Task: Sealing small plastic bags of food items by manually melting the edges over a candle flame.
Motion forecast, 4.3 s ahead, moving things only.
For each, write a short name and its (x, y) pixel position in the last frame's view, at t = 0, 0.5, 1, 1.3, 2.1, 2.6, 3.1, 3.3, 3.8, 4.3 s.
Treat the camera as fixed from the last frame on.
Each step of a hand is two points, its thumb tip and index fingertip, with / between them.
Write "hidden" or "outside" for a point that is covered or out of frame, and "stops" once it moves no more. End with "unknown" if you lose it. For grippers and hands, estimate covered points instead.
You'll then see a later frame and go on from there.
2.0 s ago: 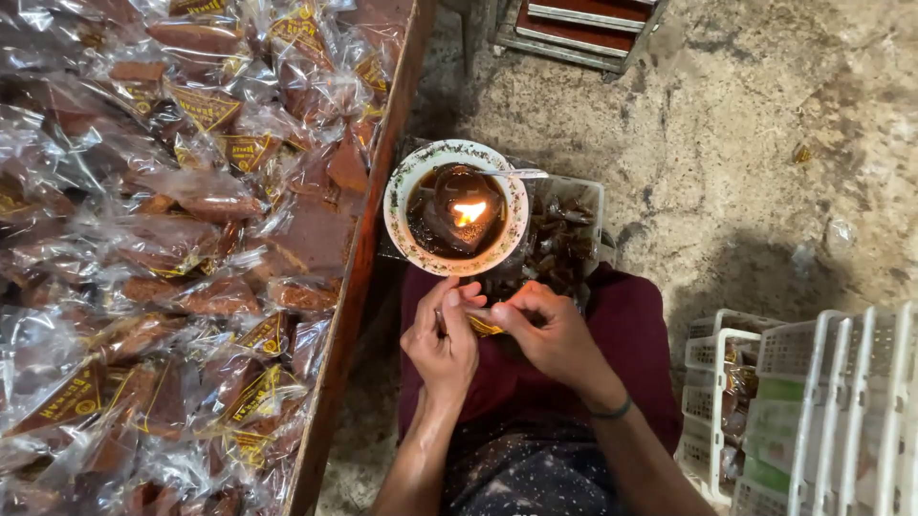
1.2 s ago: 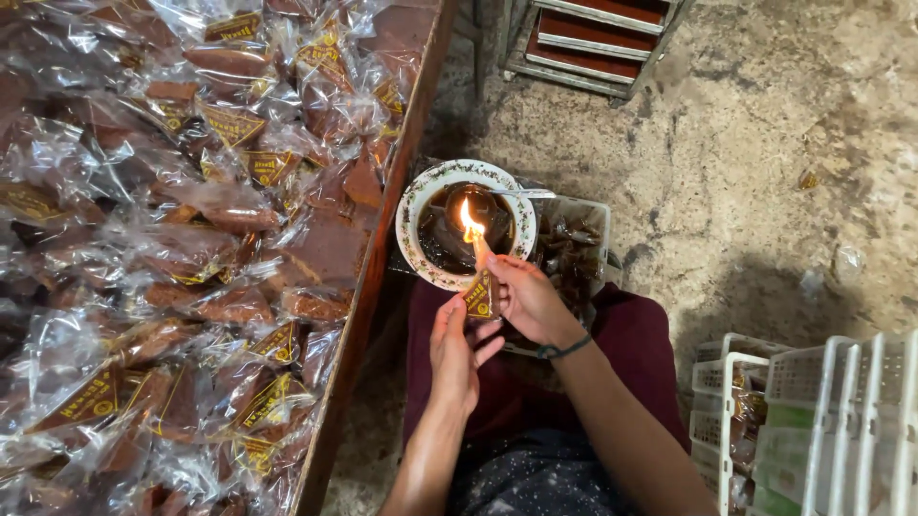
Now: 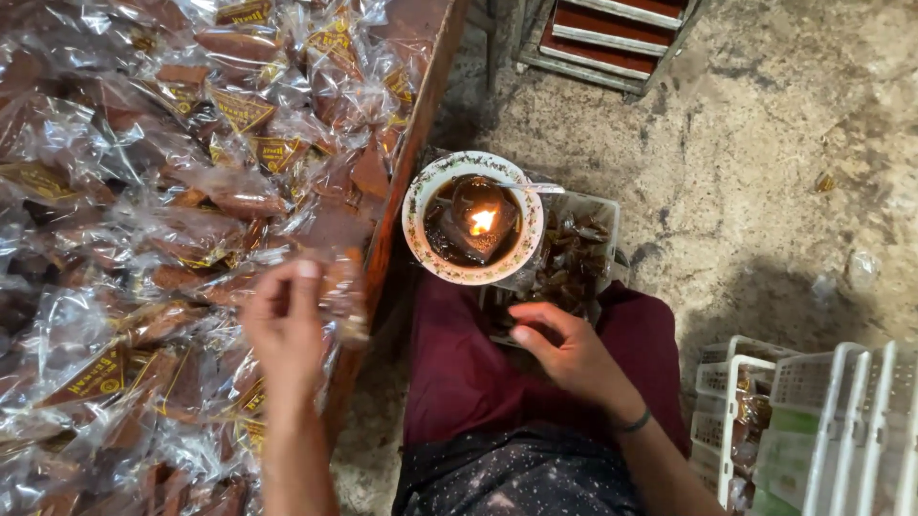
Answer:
triangular brown snack in clear bag: (336, 291) (489, 341) (482, 372) (508, 341) (513, 332) (526, 337) (514, 338) (512, 329) (515, 331) (538, 328)
left hand: (309, 264)/(314, 262) (473, 310)/(472, 320) (487, 296)/(490, 307) (491, 321)/(536, 334) (460, 328)/(493, 345) (492, 323)/(506, 316) (470, 300)/(502, 333) (470, 304)/(505, 338) (482, 311)/(498, 345) (475, 320)/(472, 310)
right hand: (515, 332)/(506, 308) (501, 326)/(476, 317) (488, 339)/(489, 345) (528, 318)/(530, 322) (569, 315)/(521, 329) (565, 323)/(522, 334) (522, 381)/(509, 335) (527, 350)/(524, 337) (528, 360)/(513, 315) (562, 316)/(542, 316)

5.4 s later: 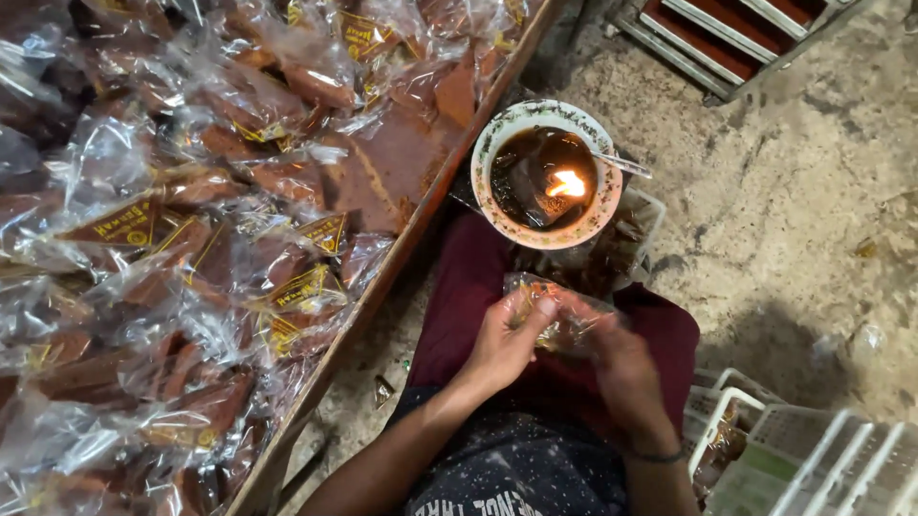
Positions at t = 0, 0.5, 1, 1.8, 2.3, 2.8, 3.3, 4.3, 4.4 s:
triangular brown snack in clear bag: (554, 312) (566, 317) (545, 315) (532, 305) (536, 342) (539, 343) (543, 262) hidden hidden
triangular brown snack in clear bag: (169, 261) (169, 261) (169, 261) (169, 261) (169, 261) (169, 261) (169, 261) (168, 272) (193, 295)
left hand: (551, 300)/(568, 303) (547, 306)/(552, 310) (527, 290)/(532, 307) (524, 270)/(534, 260) (517, 310)/(522, 286) (465, 268)/(478, 276) (507, 301)/(523, 299) (148, 290)/(132, 287) (158, 313)/(162, 283)
right hand: (599, 317)/(564, 304) (594, 312)/(569, 295) (592, 300)/(580, 307) (545, 305)/(543, 328) (553, 337)/(543, 333) (545, 319)/(544, 339) (566, 226)/(570, 249) (583, 316)/(583, 308) (558, 324)/(556, 309)

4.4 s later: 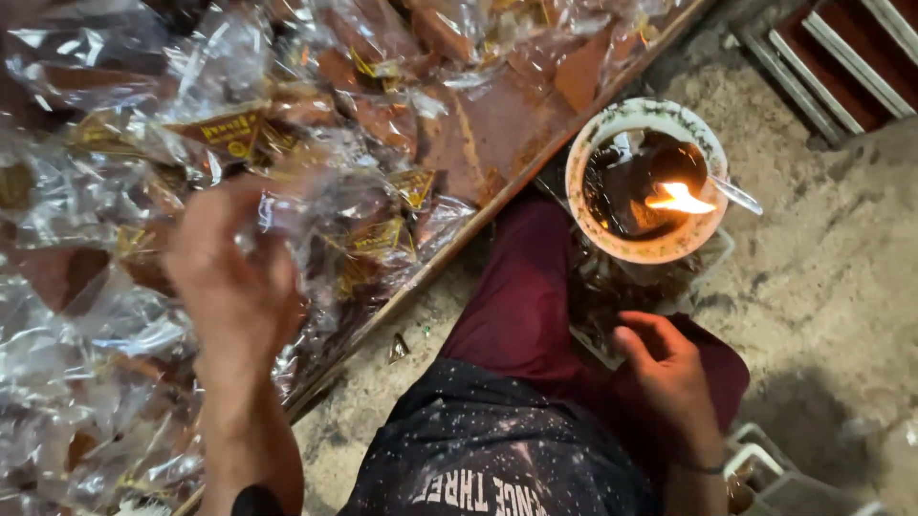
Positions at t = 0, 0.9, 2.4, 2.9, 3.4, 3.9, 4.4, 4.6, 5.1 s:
triangular brown snack in clear bag: (280, 211) (587, 326) (599, 347) (627, 327) (627, 266) (620, 329) hidden hidden hidden
triangular brown snack in clear bag: (370, 238) (370, 238) (370, 238) (370, 238) (370, 238) (370, 238) (370, 238) (355, 207) (547, 360)
left hand: (254, 220)/(267, 192) (562, 282)/(575, 296) (606, 320)/(616, 292) (550, 263)/(551, 279) (581, 296)/(586, 306) (614, 322)/(609, 309) (413, 209)/(367, 167) (376, 212)/(354, 217) (551, 333)/(548, 337)
right hand: (619, 334)/(619, 318) (628, 342)/(687, 309) (624, 339)/(616, 353) (664, 310)/(642, 327) (672, 233)/(654, 240) (640, 305)/(624, 339) (676, 331)/(678, 328) (643, 340)/(641, 336) (610, 386)/(600, 302)

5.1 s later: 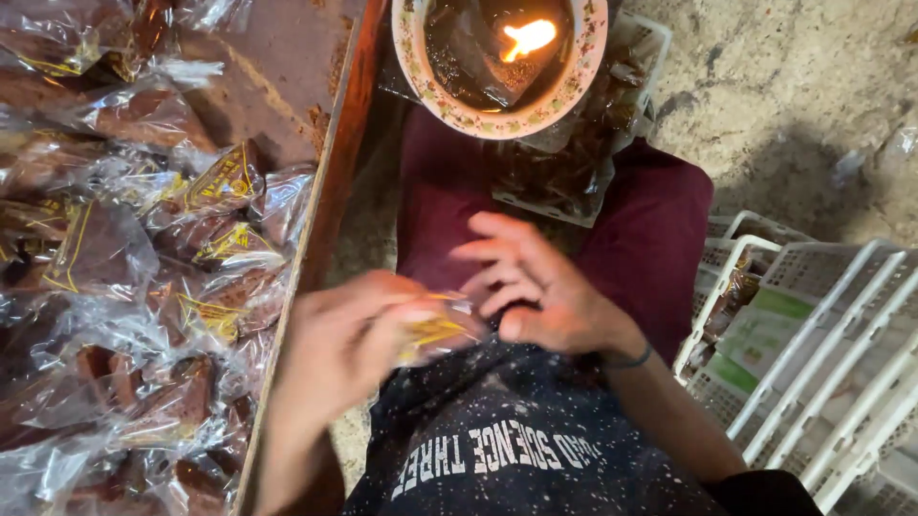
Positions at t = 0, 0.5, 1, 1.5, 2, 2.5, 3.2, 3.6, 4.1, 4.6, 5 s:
triangular brown snack in clear bag: (438, 327) (506, 220) (477, 233) (473, 250) (491, 255) (542, 272) (515, 256) (583, 306) (522, 246) (509, 251) (523, 249)
left hand: (414, 309)/(426, 304) (511, 284)/(507, 255) (483, 275)/(469, 227) (483, 241)/(496, 238) (522, 295)/(537, 311) (495, 255)/(533, 240) (498, 246)/(502, 213) (452, 237)/(473, 212) (498, 238)/(494, 209) (474, 222)/(502, 229) (492, 216)/(509, 247)
right hand: (507, 330)/(479, 226) (541, 242)/(507, 230) (512, 270)/(519, 232) (521, 300)/(538, 272) (535, 290)/(540, 278) (574, 300)/(565, 288) (534, 284)/(537, 272) (585, 261)/(559, 282) (532, 303)/(525, 267) (538, 286)/(529, 284) (578, 220)/(599, 221)

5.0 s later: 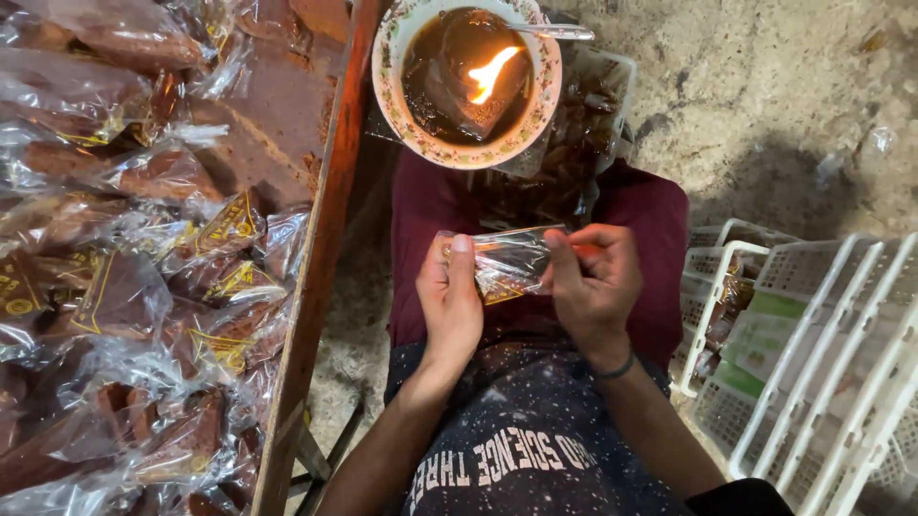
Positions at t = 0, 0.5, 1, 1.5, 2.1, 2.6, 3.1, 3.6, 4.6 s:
triangular brown snack in clear bag: (503, 265) (495, 267) (474, 261) (485, 172) (507, 248) hidden hidden hidden hidden
triangular brown snack in clear bag: (229, 226) (229, 226) (229, 226) (229, 226) (229, 226) (245, 227) (485, 248) (516, 291) (513, 262)
left hand: (472, 237)/(489, 263) (461, 231)/(467, 215) (440, 224)/(446, 218) (454, 254)/(467, 247) (485, 253)/(485, 228) (266, 252)/(224, 211) (466, 270)/(444, 221) (503, 292)/(501, 272) (457, 225)/(465, 230)
right hand: (550, 234)/(570, 234) (507, 263)/(518, 286) (490, 239)/(481, 244) (505, 122)/(492, 139) (506, 226)/(502, 259) (540, 244)/(547, 231) (472, 302)/(469, 235) (565, 264)/(593, 272) (566, 230)/(583, 223)

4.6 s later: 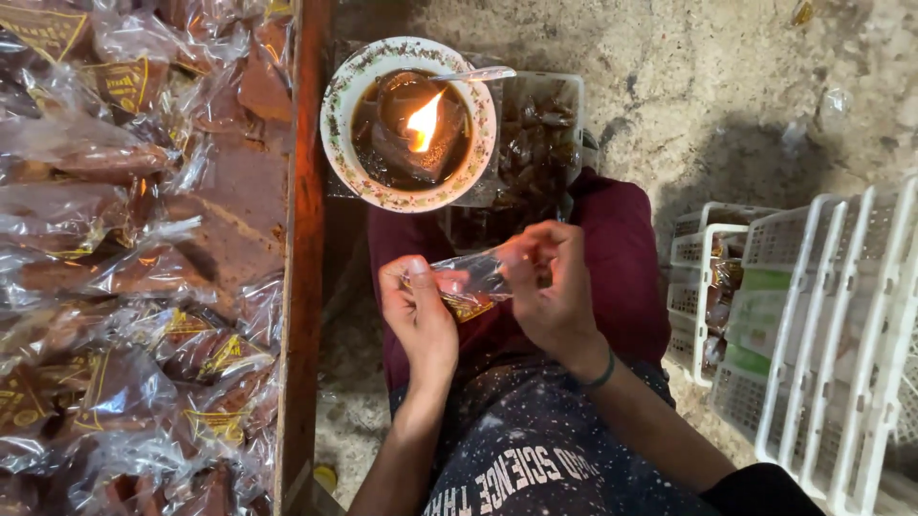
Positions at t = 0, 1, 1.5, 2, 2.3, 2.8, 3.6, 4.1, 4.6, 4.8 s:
triangular brown snack in clear bag: (469, 287) (424, 275) (433, 215) (493, 272) (538, 155) hidden hidden hidden hidden hidden
triangular brown snack in clear bag: (155, 269) (155, 269) (155, 269) (155, 269) (172, 265) (201, 257) (456, 318) (478, 285) (460, 284) (464, 279)
left hand: (413, 262)/(422, 265) (379, 232)/(391, 231) (407, 236)/(428, 244) (446, 275)/(438, 257) (169, 256)/(93, 240) (244, 256)/(192, 257) (471, 361)/(460, 344) (457, 302)/(458, 271) (462, 288)/(439, 257) (480, 289)/(452, 257)
right hand: (509, 248)/(526, 238) (445, 285)/(429, 261) (420, 168)/(419, 190) (486, 250)/(506, 280) (541, 220)/(553, 204) (515, 291)/(507, 273) (470, 336)/(437, 303) (504, 293)/(489, 252) (512, 329)/(484, 282) (489, 347)/(470, 292)

